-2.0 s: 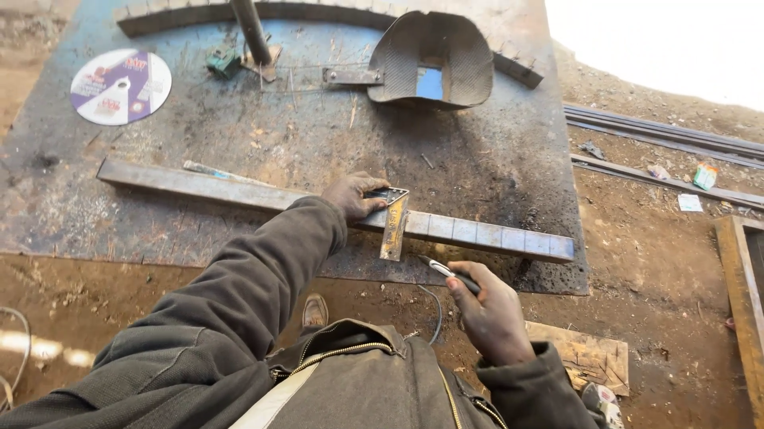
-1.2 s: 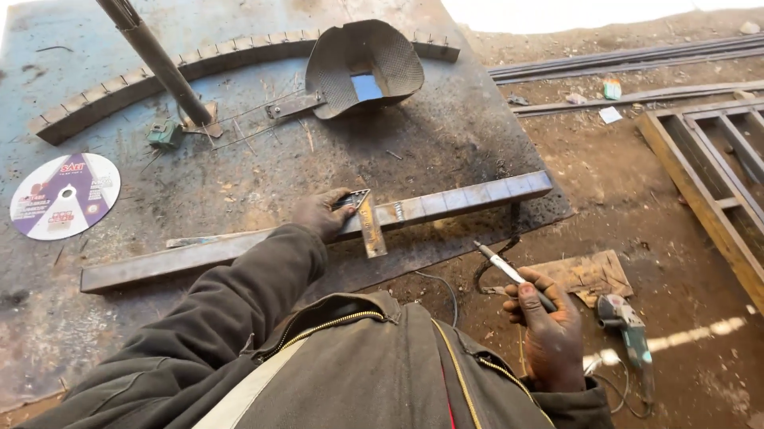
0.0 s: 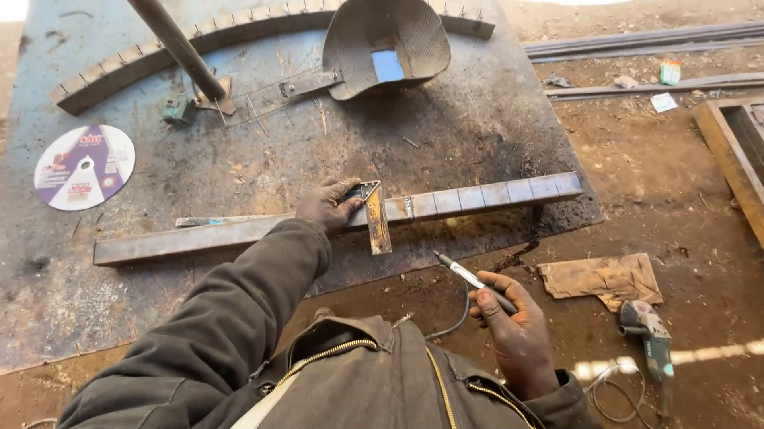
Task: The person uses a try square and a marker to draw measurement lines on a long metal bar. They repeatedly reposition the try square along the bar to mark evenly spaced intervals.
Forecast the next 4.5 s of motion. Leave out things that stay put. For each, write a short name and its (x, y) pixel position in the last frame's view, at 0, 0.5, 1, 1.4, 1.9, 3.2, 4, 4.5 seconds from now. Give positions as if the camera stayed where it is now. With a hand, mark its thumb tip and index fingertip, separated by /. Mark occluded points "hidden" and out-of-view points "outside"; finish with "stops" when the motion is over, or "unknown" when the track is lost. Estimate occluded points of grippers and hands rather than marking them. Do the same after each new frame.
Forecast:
yellow-bladed try square: (375, 211) (376, 212) (376, 211) (377, 210) (378, 211) (350, 216) stops
black and white marker: (474, 281) (460, 277) (424, 223) (406, 214) (405, 209) (424, 254) (376, 218) (372, 221)
left hand: (361, 201)/(357, 179) (360, 199)/(358, 182) (360, 203)/(359, 181) (361, 200)/(360, 180) (360, 202)/(360, 181) (333, 204)/(332, 184) stops
right hand: (481, 295)/(479, 277) (467, 289)/(466, 271) (425, 236)/(428, 221) (405, 224)/(406, 213) (407, 217)/(406, 206) (430, 266)/(428, 250) (377, 224)/(374, 213) (373, 234)/(371, 224)

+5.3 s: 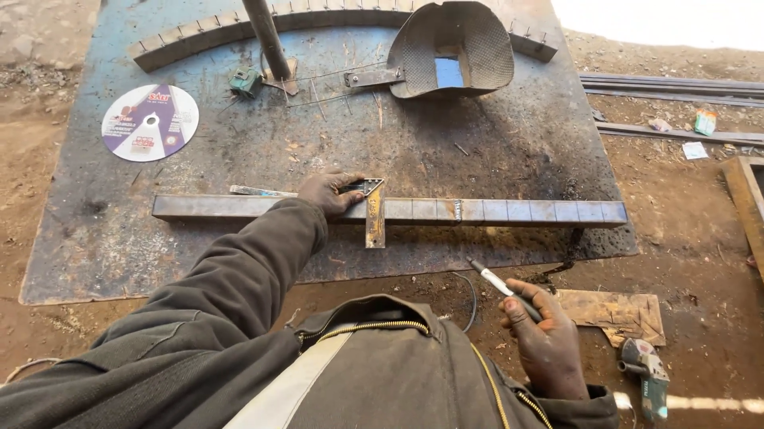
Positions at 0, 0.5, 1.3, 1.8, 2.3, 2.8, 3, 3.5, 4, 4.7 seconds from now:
yellow-bladed try square: (375, 209) (371, 205) (375, 204) (375, 206) (358, 206) (345, 206) (350, 206) (350, 207) (350, 207) (322, 208)
black and white marker: (503, 287) (454, 273) (420, 222) (399, 211) (416, 233) (424, 260) (420, 259) (385, 217) (366, 227) (395, 264)
left hand: (361, 194)/(362, 175) (356, 191)/(360, 171) (360, 194)/(363, 174) (360, 194)/(364, 173) (342, 197)/(347, 175) (331, 193)/(333, 171) (335, 193)/(337, 172) (334, 196)/(338, 173) (338, 196)/(341, 174) (304, 199)/(309, 177)
right hand: (510, 306)/(507, 286) (455, 289)/(466, 270) (419, 233)/(422, 222) (398, 219)/(401, 209) (418, 244)/(419, 232) (427, 270)/(430, 255) (423, 270)/(426, 255) (387, 226)/(386, 214) (365, 232)/(365, 224) (394, 271)/(401, 257)

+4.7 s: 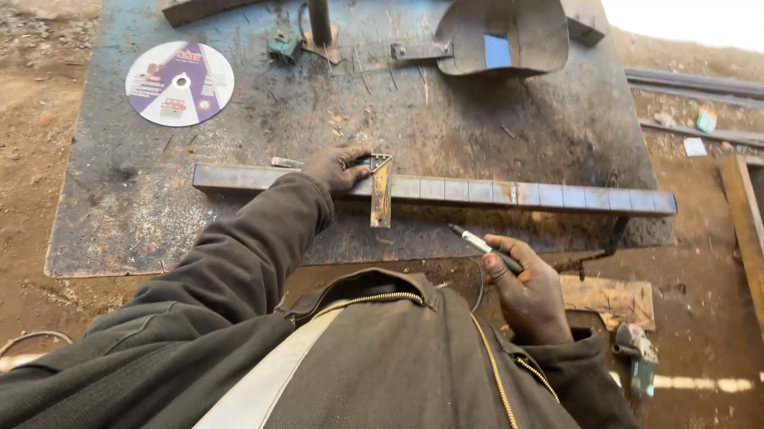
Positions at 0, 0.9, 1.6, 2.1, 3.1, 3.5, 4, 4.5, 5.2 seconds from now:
yellow-bladed try square: (381, 186) (383, 185) (383, 186) (355, 185) (358, 186) (357, 186) (352, 186) (327, 189) (328, 182)
black and white marker: (485, 247) (432, 200) (417, 211) (472, 237) (405, 208) (382, 185) (421, 224) (535, 313) (502, 319)
left hand: (362, 175)/(368, 152) (368, 174)/(373, 150) (368, 172)/(374, 151) (340, 170)/(342, 148) (341, 171)/(347, 149) (341, 170)/(348, 149) (337, 177)/(344, 156) (318, 175)/(318, 152) (318, 171)/(317, 148)
right hand: (486, 254)/(489, 241) (434, 208)/(434, 195) (422, 215)/(416, 206) (476, 251)/(476, 232) (411, 219)/(409, 204) (382, 196)/(380, 181) (426, 233)/(420, 219) (543, 333)/(544, 307) (503, 345)/(510, 317)

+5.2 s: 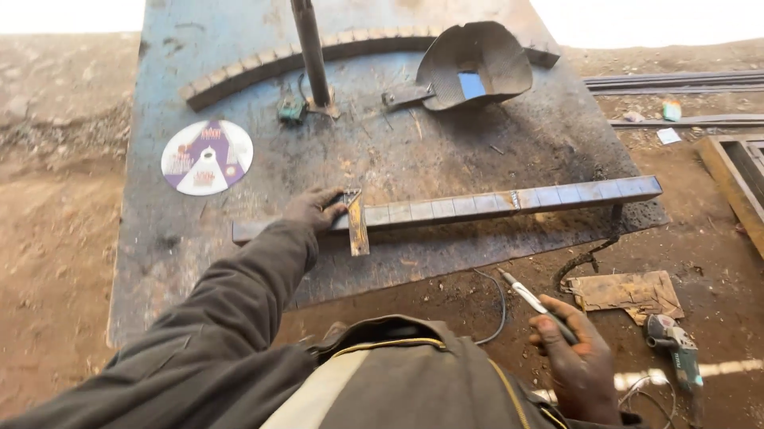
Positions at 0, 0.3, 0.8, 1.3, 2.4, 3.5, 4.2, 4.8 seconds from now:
yellow-bladed try square: (356, 217) (353, 216) (354, 214) (358, 217) (326, 219) (333, 218) (326, 222) (306, 224)
black and white marker: (536, 304) (433, 264) (419, 247) (385, 208) (427, 267) (365, 214) (393, 253) (430, 296)
left hand: (347, 208)/(341, 190) (342, 203)/(338, 188) (342, 203)/(341, 189) (346, 208)/(344, 190) (315, 207)/(314, 191) (321, 207)/(320, 189) (314, 209)/(313, 193) (292, 212)/(291, 195)
right hand: (543, 325)/(543, 301) (437, 282)/(440, 263) (420, 261)/(422, 244) (385, 218)/(386, 208) (433, 275)/(429, 261) (370, 220)/(367, 212) (399, 262)/(395, 251) (434, 310)/(437, 292)

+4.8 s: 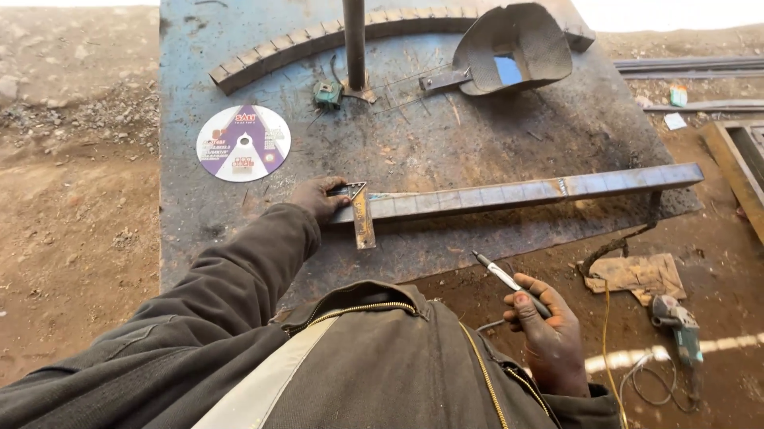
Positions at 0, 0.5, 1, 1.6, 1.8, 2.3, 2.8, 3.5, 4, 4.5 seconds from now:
yellow-bladed try square: (362, 211) (357, 208) (363, 207) (363, 208) (363, 208) (330, 210) (334, 211) stops
black and white marker: (511, 282) (459, 284) (425, 243) (387, 205) (394, 227) (419, 263) (402, 260) (366, 211) (359, 209) (362, 225)
left hand: (350, 199)/(345, 181) (344, 196)/(339, 178) (350, 195)/(347, 181) (348, 197)/(345, 180) (345, 201)/(345, 183) (316, 200)/(316, 181) (322, 198)/(319, 182) (324, 201)/(322, 182) stops
right hand: (520, 297)/(516, 278) (466, 298)/(469, 281) (429, 256)/(428, 243) (390, 212)/(389, 204) (399, 231)/(397, 222) (425, 272)/(423, 258) (409, 270)/(407, 257) (369, 221)/(370, 209) (360, 215)/(360, 203) (365, 228)/(361, 219)

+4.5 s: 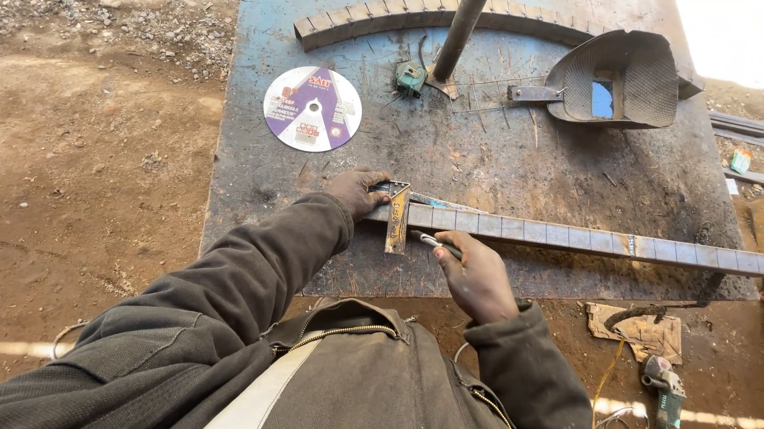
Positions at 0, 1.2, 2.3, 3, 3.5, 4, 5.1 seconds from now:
yellow-bladed try square: (398, 213) (375, 209) (375, 209) (372, 209) (368, 210) (367, 209) (373, 208)
black and white marker: (436, 243) (435, 275) (404, 235) (453, 270) (446, 275) (426, 269) (353, 217)
left hand: (386, 198)/(392, 181) (368, 195)/(368, 174) (365, 197)/(372, 180) (356, 195)/(365, 177) (351, 197)/(361, 176) (348, 194)/(359, 175) (352, 198)/(364, 179)
right hand: (440, 248)/(434, 236) (438, 285)/(436, 268) (407, 241)/(403, 230) (456, 284)/(457, 265) (449, 289)/(452, 271) (428, 283)/(432, 265) (346, 242)/(343, 221)

